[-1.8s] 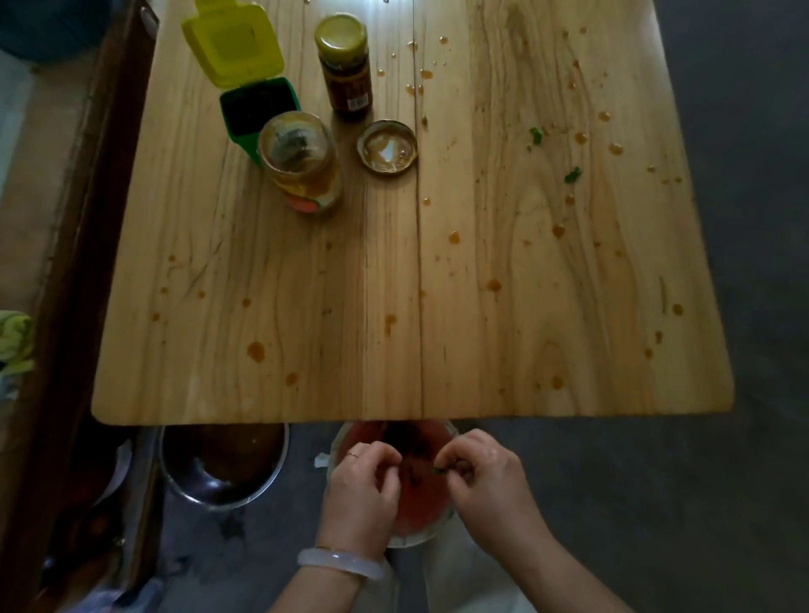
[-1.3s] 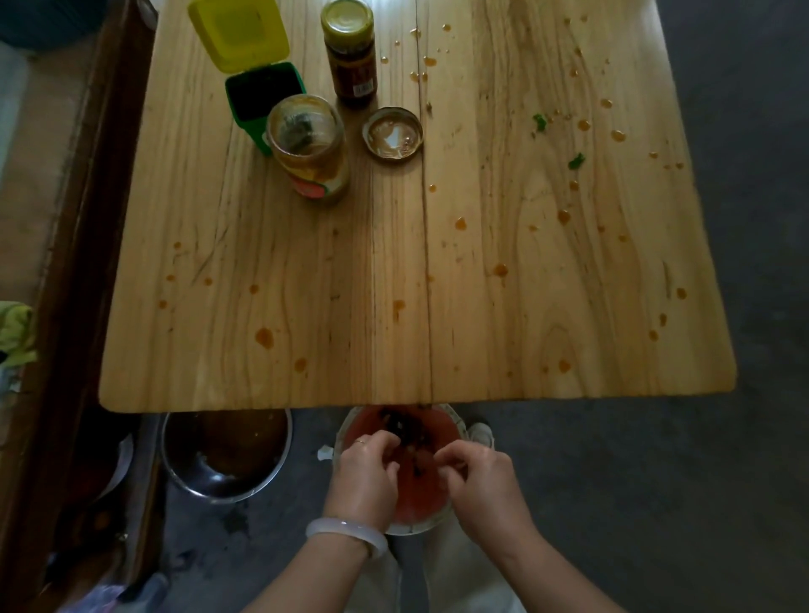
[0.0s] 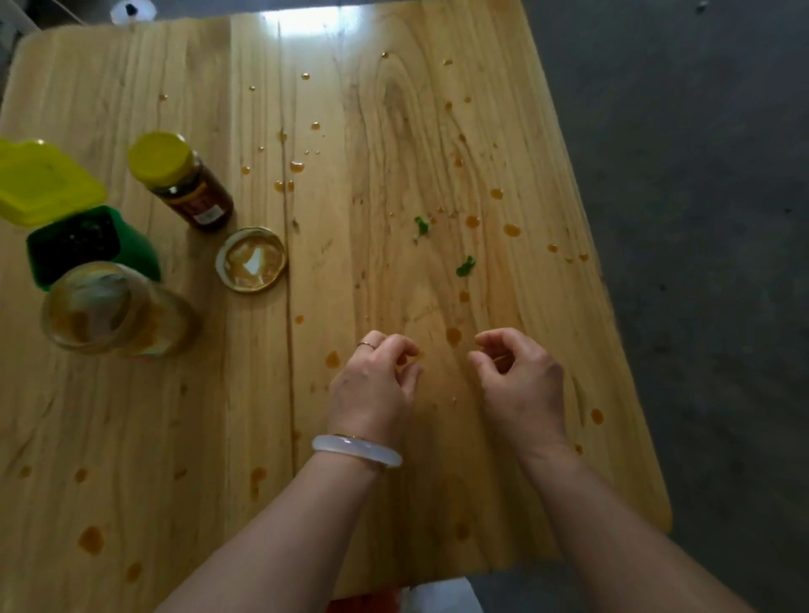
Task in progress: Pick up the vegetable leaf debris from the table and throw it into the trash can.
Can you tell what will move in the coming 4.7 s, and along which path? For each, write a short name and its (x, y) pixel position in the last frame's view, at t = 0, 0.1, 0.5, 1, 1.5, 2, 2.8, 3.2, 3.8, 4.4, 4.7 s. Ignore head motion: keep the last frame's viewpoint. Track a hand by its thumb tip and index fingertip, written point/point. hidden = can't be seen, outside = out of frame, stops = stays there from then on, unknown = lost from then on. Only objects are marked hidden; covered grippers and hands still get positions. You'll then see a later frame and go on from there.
left hand: (418, 357)/(416, 346) (426, 328)/(422, 318) (424, 245)/(425, 212) (375, 243)/(377, 246) (370, 274)/(363, 277) (463, 396)/(469, 387) (388, 431)/(387, 432) (309, 481)/(317, 470) (234, 521)/(244, 505) (263, 339)/(268, 332) (271, 315)/(275, 309)
right hand: (473, 348)/(474, 337) (479, 327)/(480, 316) (462, 257)/(472, 250) (467, 255)/(466, 256) (407, 235)/(408, 240) (470, 315)/(470, 313) (433, 405)/(431, 408) (416, 411)/(413, 420) (298, 462)/(292, 475) (314, 278)/(306, 283) (305, 224)/(305, 220)

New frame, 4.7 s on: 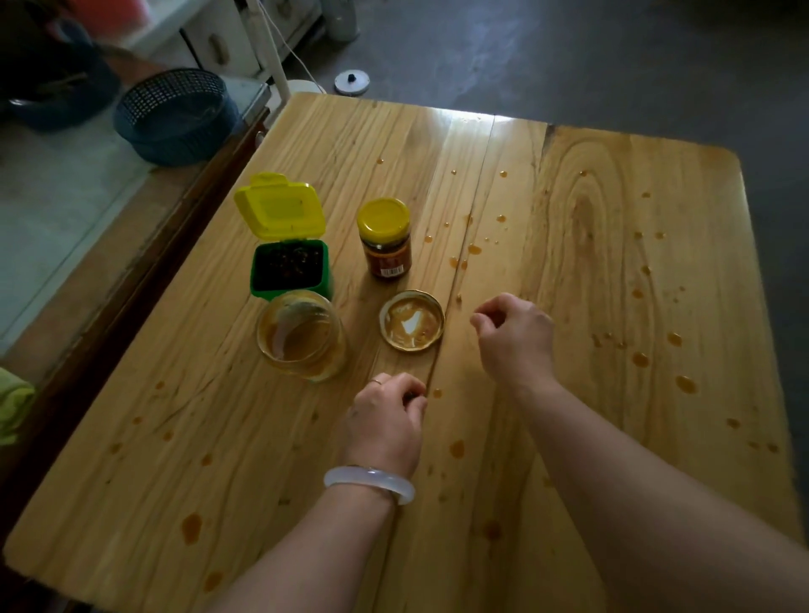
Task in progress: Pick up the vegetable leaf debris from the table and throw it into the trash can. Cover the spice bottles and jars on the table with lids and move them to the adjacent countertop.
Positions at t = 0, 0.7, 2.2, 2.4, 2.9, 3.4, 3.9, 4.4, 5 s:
left hand: (421, 383)/(425, 377) (401, 408)/(402, 401) outside outside outside outside (301, 505)/(268, 448) (312, 388)/(259, 312) (322, 386)/(290, 296)
right hand: (477, 307)/(477, 303) (462, 327)/(459, 325) outside outside outside outside (384, 493)/(399, 442) (383, 339)/(425, 274) (372, 338)/(415, 280)

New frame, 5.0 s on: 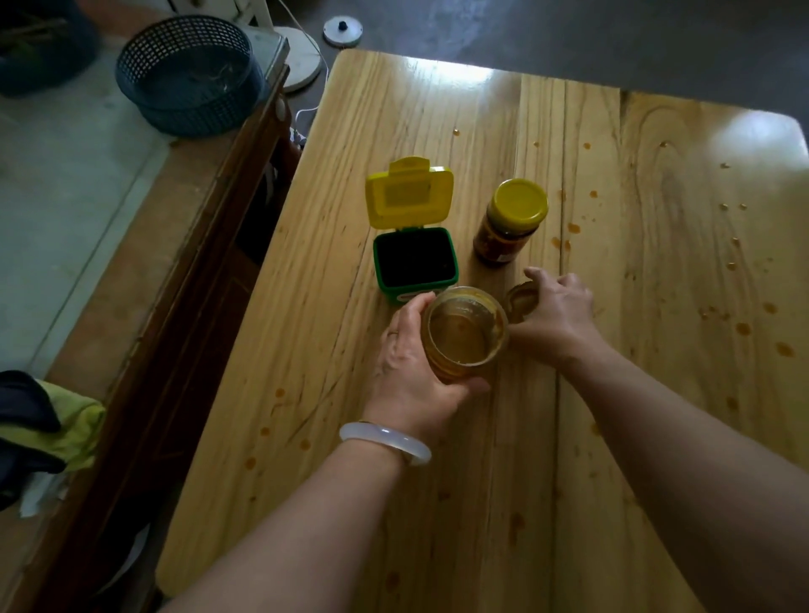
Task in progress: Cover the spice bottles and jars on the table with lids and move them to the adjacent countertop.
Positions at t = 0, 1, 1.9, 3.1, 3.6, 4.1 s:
wide glass sauce jar: (463, 335) (458, 341) (443, 351) (448, 371) stops
gold metal jar lid: (526, 301) (467, 307) (450, 329) (458, 354) (457, 346) (464, 353)
left hand: (488, 382)/(434, 291) (491, 366)/(440, 294) (465, 363)/(435, 291) (486, 390)/(442, 314) unknown
right hand: (492, 326)/(527, 263) (444, 343)/(489, 268) (458, 369)/(415, 270) (457, 393)/(423, 298) (434, 375)/(452, 298) (463, 408)/(442, 290)

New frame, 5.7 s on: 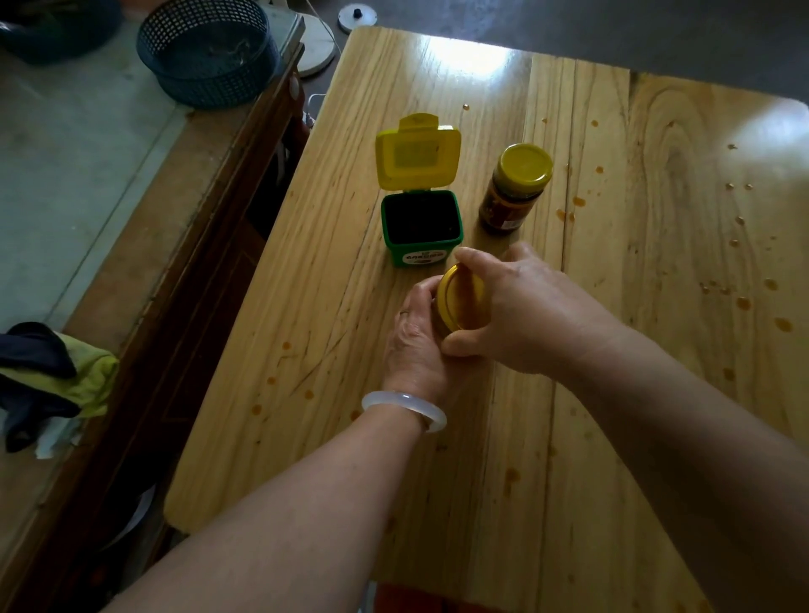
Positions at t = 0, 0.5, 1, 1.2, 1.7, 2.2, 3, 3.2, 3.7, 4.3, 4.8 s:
wide glass sauce jar: (455, 319) (456, 321) (457, 323) (443, 337) (298, 333) (99, 311) (41, 285) (32, 267) (24, 236) stops
gold metal jar lid: (465, 298) (461, 296) (465, 303) (448, 318) (285, 315) (76, 295) (19, 273) (10, 256) (0, 221) outside outside
right hand: (439, 337)/(455, 240) (435, 320)/(458, 248) (428, 359)/(453, 246) (429, 384)/(438, 247) (310, 385)/(300, 271) (114, 353)/(115, 279) (65, 294)/(51, 260) (55, 278)/(46, 244) (58, 266)/(75, 226) (52, 221)/(62, 255) (397, 168)/(401, 65)

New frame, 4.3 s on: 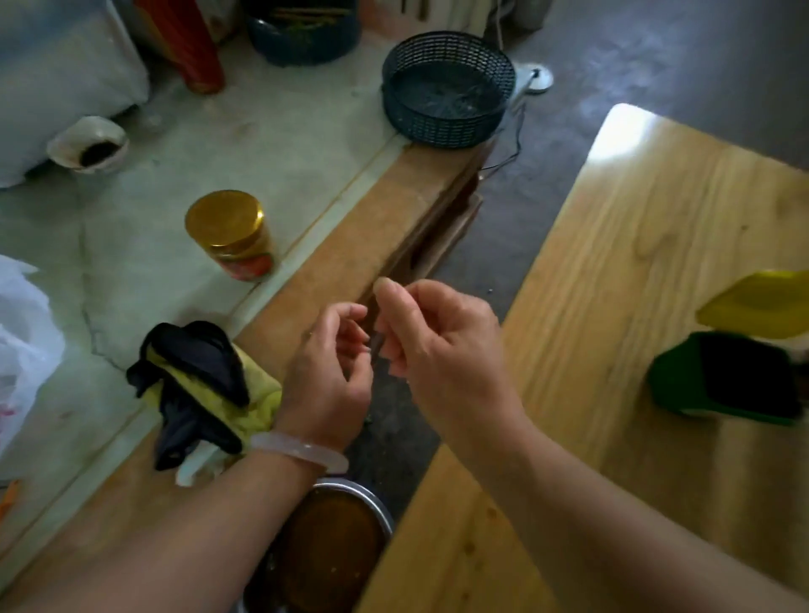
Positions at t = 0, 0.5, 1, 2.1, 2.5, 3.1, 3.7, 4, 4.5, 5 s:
green tub with yellow flip lid: (731, 377) (731, 377) (718, 369) (705, 378) (699, 420) (701, 412) (630, 405) (514, 356) (359, 259) (333, 236)
left hand: (369, 348)/(369, 311) (747, 435)/(683, 292) (741, 383)/(768, 274) (751, 445)/(720, 324) (731, 481)/(734, 363) (723, 457)/(731, 351) (638, 448)/(631, 340) (516, 398)/(518, 293) (329, 290)/(324, 213) (261, 248)/(271, 198)
right hand: (376, 286)/(373, 329) outside (806, 377)/outside (741, 440)/(779, 325) (735, 482)/(771, 367) (721, 467)/(747, 374) (650, 460)/(654, 337) (524, 413)/(523, 293) (344, 291)/(379, 230) (315, 258)/(352, 227)

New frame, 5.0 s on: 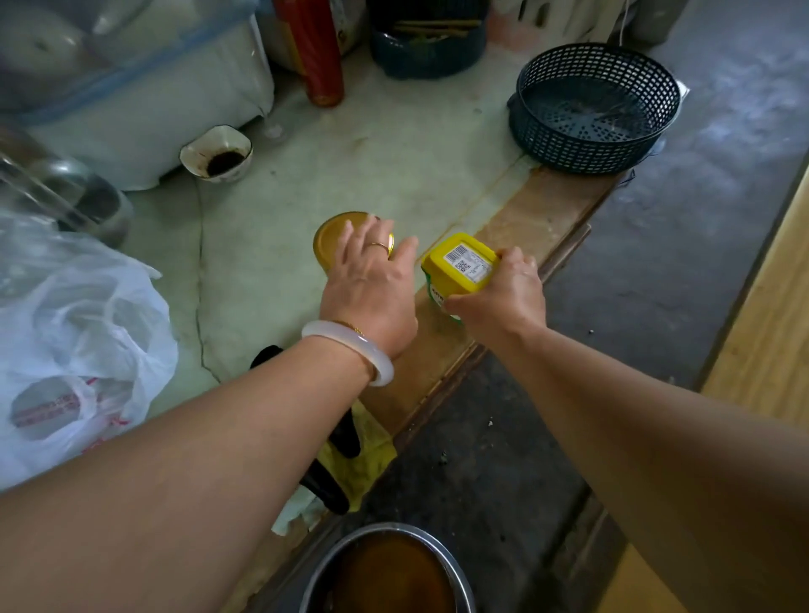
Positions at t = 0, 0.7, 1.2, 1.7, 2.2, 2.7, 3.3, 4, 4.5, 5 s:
green tub with yellow flip lid: (463, 270) (424, 234) stops
dark sauce jar with yellow cap: outside outside outside outside outside outside outside (629, 460) (463, 324) (438, 290)
left hand: (394, 282)/(411, 226) (376, 270)/(386, 211) (386, 307)/(390, 217) (646, 452)/(705, 350) outside outside outside (688, 557)/(642, 416) (471, 369)/(450, 294) (373, 317)/(386, 245)
right hand: (444, 295)/(488, 262) (450, 274)/(453, 218) (490, 325)/(492, 235) outside outside outside outside (622, 551)/(651, 410) (430, 349)/(464, 291) (407, 306)/(444, 270)

